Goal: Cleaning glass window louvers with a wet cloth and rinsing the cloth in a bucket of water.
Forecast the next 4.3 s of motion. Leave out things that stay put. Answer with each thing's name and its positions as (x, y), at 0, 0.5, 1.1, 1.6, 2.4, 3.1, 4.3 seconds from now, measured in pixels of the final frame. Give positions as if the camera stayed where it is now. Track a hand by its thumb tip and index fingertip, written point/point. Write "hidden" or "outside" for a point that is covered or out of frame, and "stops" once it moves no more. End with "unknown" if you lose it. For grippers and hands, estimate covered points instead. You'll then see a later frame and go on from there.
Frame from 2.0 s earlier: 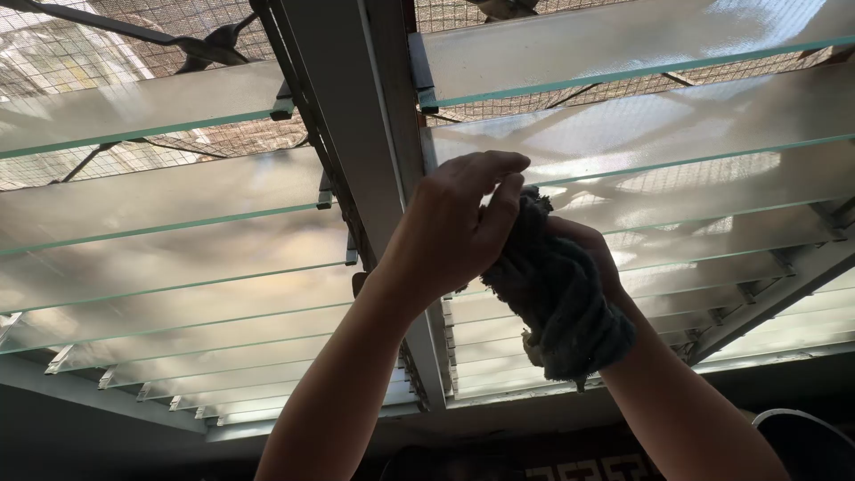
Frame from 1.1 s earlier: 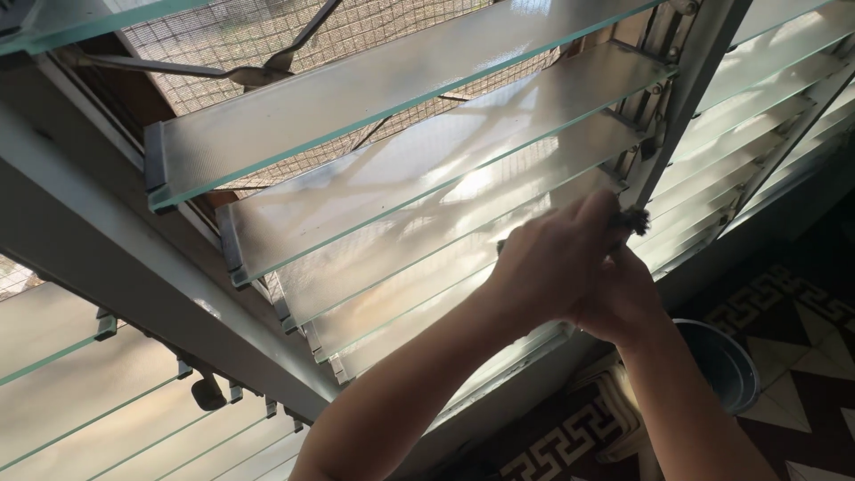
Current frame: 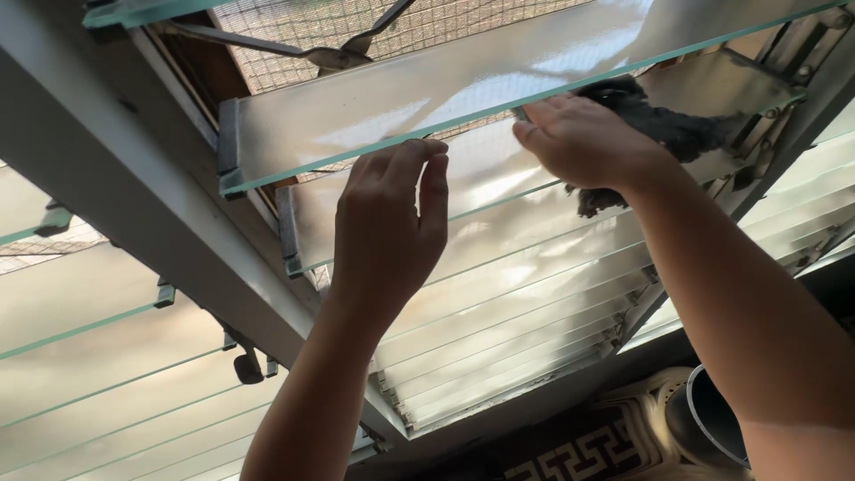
dark grey cloth: (655, 131) (408, 176) (408, 191) (411, 191) (451, 180) (667, 133) (703, 163)
left hand: (439, 162)/(438, 151) (266, 179)/(287, 182) (183, 198)/(243, 186) (265, 171)/(306, 163) (334, 167)/(350, 157) (534, 164)/(516, 157) (590, 204)/(579, 188)
right hand: (521, 127)/(527, 107) (283, 239)/(285, 222) (289, 205)/(278, 154) (323, 250)/(304, 247) (346, 204)/(346, 208) (642, 81)/(636, 58) (743, 130)/(741, 131)

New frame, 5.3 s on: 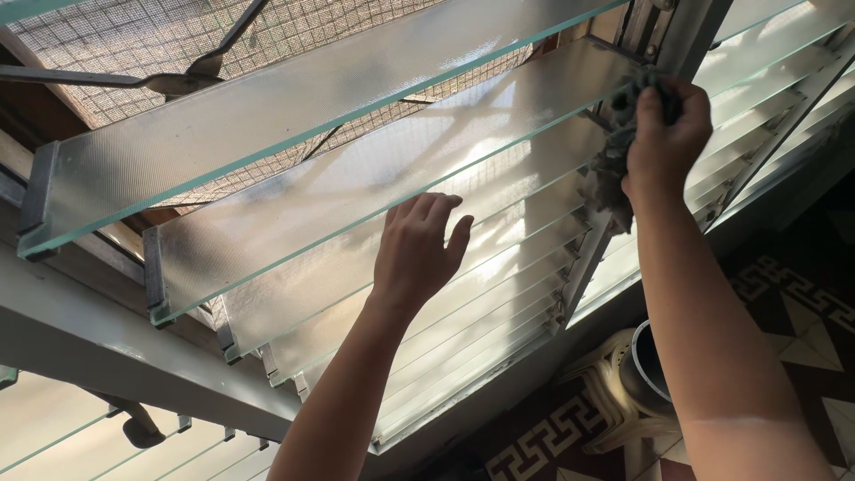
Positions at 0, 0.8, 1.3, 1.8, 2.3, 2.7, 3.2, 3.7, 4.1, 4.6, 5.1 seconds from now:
dark grey cloth: (623, 140) (592, 181) (588, 179) (521, 208) (499, 209) (435, 213) (360, 252) (345, 259) (326, 284) (327, 328) (355, 248)
left hand: (469, 221)/(457, 206) (470, 222)/(451, 201) (465, 222)/(448, 199) (446, 213)/(424, 195) (390, 226)/(369, 207) (321, 262)/(301, 245) (232, 324)/(216, 305) (221, 329)/(200, 309) (205, 332)/(190, 305) (197, 332)/(187, 309) (211, 332)/(196, 313)
right hand: (650, 90)/(659, 82) (555, 127)/(559, 121) (547, 114)/(547, 106) (496, 159)/(499, 148) (465, 170)/(485, 174) (349, 239)/(368, 219) (260, 307)/(269, 290) (239, 303)/(264, 281) (243, 352)/(211, 320) (307, 302)/(280, 292) (342, 210)/(362, 198)

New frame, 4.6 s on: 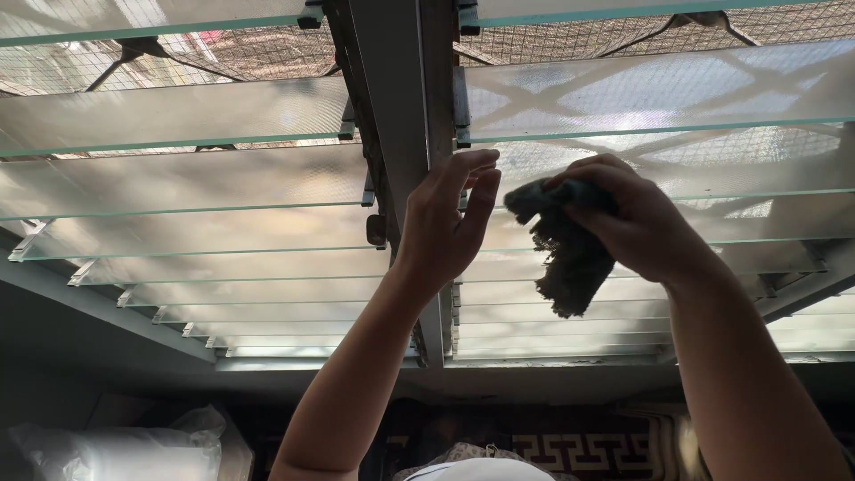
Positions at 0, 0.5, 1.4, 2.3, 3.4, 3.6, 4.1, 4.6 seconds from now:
dark grey cloth: (568, 240) (587, 195) (552, 254) hidden (815, 230) (811, 208) (806, 289) (802, 226)
left hand: (494, 178)/(493, 156) (493, 186)/(487, 164) (548, 184)/(544, 161) (610, 168)/(597, 147) (769, 230)/(752, 212) (777, 233)/(758, 214) (772, 235)/(754, 208) (730, 233)/(758, 207)
right hand: (563, 210)/(551, 188) (611, 154)/(623, 156) (513, 199)/(525, 206) (496, 184)/(499, 171) (820, 258)/(826, 197) (823, 237)/(844, 192) outside/(841, 261) (854, 215)/(854, 186)

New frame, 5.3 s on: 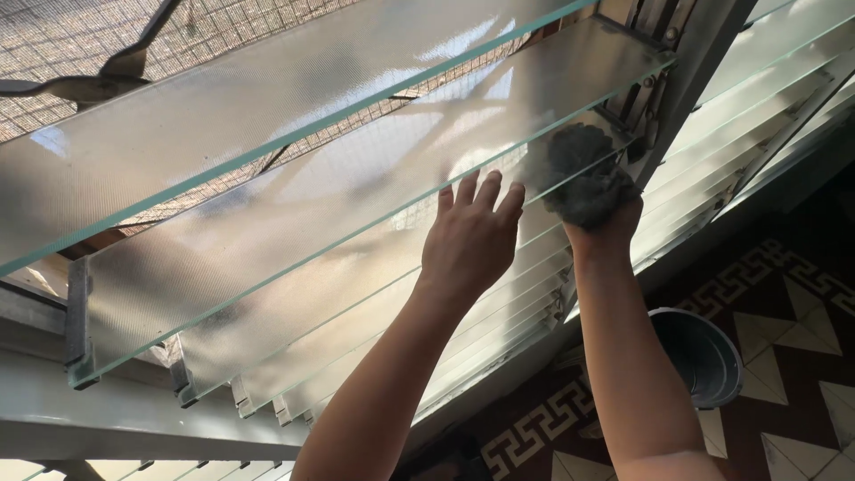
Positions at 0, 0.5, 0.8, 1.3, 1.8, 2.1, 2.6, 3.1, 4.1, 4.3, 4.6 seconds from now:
dark grey cloth: (585, 176) (577, 128) (540, 153) (581, 147) (506, 203) (459, 212) (326, 291) (318, 310) (298, 392) (236, 390) (302, 347)
left hand: (513, 215)/(515, 184) (517, 216)/(516, 183) (515, 210)/(508, 168) (483, 237)/(477, 204) (379, 281)/(364, 246) (301, 329)/(282, 298) (175, 442)/(164, 418) (159, 455)/(146, 429) (172, 458)/(150, 430) (177, 461)/(151, 434) (189, 457)/(163, 433)
right hand: (624, 157)/(600, 132) (570, 118)/(573, 107) (530, 153)/(521, 141) (571, 135)/(568, 132) (501, 181)/(492, 198) (450, 208)/(441, 229) (334, 251)/(307, 255) (264, 337)/(277, 311) (288, 364)/(266, 341) (215, 378)/(164, 359) (209, 299)/(221, 290)

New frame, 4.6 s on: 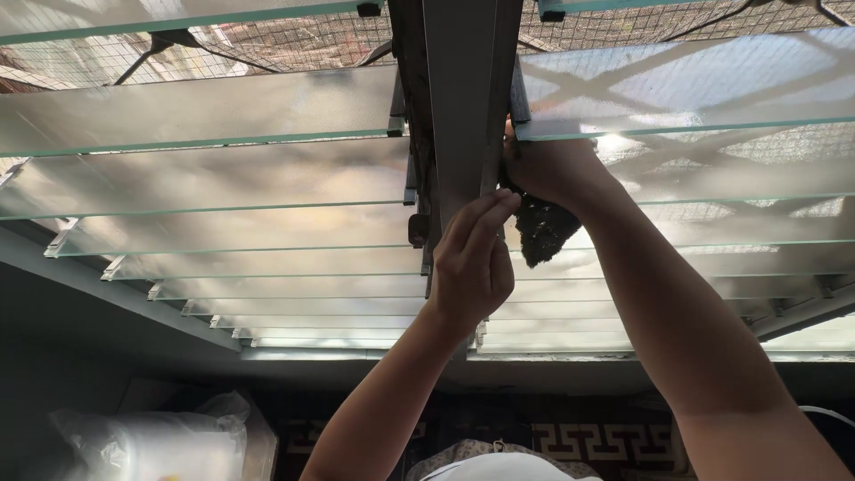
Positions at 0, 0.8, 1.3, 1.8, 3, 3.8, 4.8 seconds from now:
dark grey cloth: (541, 224) (762, 285) (849, 315) outside outside (756, 230) (686, 251)
left hand: (489, 234)/(513, 200) (712, 297)/(726, 263) (821, 338)/(810, 313) (815, 293)/(851, 269) (788, 286)/(806, 262) (737, 232)/(754, 208) (562, 222)/(571, 199)
right hand: (509, 145)/(511, 145) (818, 272)/(774, 229) outside (852, 246)/outside outside (684, 233)/(686, 235) (668, 205)/(678, 172)

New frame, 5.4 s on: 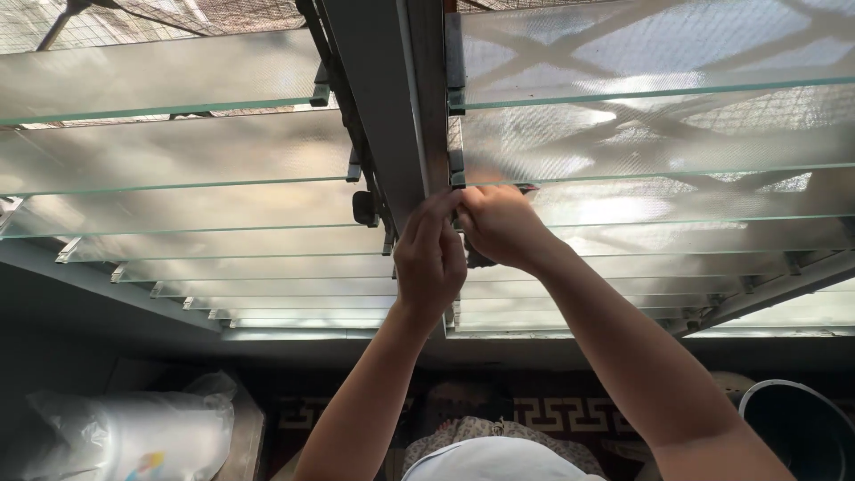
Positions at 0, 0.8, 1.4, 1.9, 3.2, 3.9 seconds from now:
dark grey cloth: (484, 251) (492, 275) (642, 201) (571, 210) (789, 252) (723, 250)
left hand: (443, 217)/(457, 192) (445, 203)/(452, 181) (475, 208)/(486, 190) (530, 204)/(537, 190) (736, 244)/(753, 231) (739, 250)/(761, 230)
right hand: (466, 213)/(469, 212) (465, 222)/(455, 196) (600, 226)/(596, 196) (548, 226)/(543, 205) (844, 238)/(852, 209) (768, 225)/(752, 205)

